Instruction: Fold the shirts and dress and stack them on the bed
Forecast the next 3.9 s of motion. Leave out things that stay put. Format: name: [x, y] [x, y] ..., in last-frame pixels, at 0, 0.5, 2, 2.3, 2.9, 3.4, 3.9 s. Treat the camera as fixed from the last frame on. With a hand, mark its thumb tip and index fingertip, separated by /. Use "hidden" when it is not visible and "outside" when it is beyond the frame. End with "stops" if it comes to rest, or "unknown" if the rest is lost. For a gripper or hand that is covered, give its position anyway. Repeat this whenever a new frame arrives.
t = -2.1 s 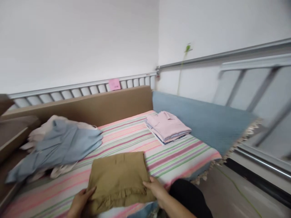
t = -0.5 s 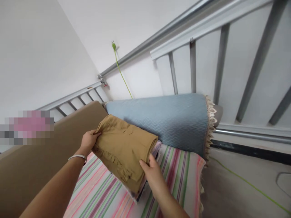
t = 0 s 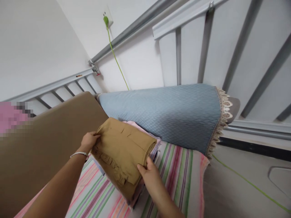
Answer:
left hand: [99, 134]/[98, 132] [134, 137]/[128, 130] unknown

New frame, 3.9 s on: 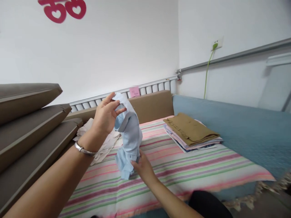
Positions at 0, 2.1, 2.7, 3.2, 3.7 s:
light blue button-up shirt: [130, 136] [127, 178] [130, 175] [136, 173] [142, 173]
left hand: [119, 102]/[116, 92] outside/[86, 212] outside/[89, 210] [109, 209]/[109, 195] [125, 205]/[128, 194]

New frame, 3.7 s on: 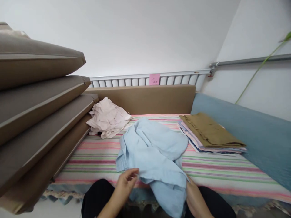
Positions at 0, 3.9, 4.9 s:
light blue button-up shirt: [154, 156] [150, 134] [144, 157]
left hand: [138, 177]/[140, 169] [131, 144]/[131, 147] unknown
right hand: [177, 172]/[172, 166] [170, 147]/[171, 149] [188, 189]/[190, 190]

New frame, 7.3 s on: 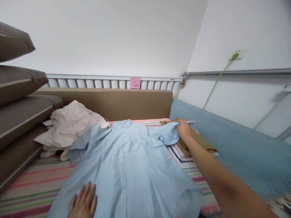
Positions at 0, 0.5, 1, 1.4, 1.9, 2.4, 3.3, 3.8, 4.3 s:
light blue button-up shirt: [127, 170] [123, 178] [122, 176] [123, 180] [123, 182] [123, 181] [129, 175] [129, 180] [123, 182]
left hand: [93, 199]/[95, 186] [98, 213]/[99, 197] outside outside outside outside outside outside outside
right hand: [179, 125]/[177, 122] [176, 182]/[170, 176] [172, 190]/[178, 198] [182, 197]/[190, 208] [185, 205]/[190, 213] [185, 206]/[190, 214] outside unknown

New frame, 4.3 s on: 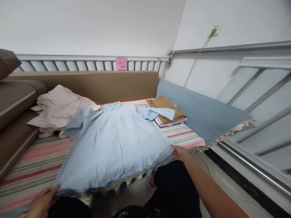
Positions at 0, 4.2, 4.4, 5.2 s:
light blue button-up shirt: [116, 144] [118, 134] stops
right hand: [171, 145]/[171, 145] [132, 125]/[131, 122] [134, 125]/[133, 122] [130, 130]/[130, 125]

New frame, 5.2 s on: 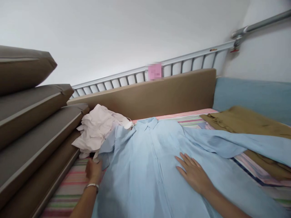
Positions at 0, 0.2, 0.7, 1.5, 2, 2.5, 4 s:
light blue button-up shirt: [157, 170] [157, 166] [156, 166] [156, 157] [156, 155] [155, 154] hidden
left hand: [104, 158]/[99, 159] [103, 159]/[100, 162] [72, 149]/[74, 147] [119, 130]/[117, 131] [122, 129]/[122, 127] [139, 139]/[137, 134] [146, 145]/[144, 138]

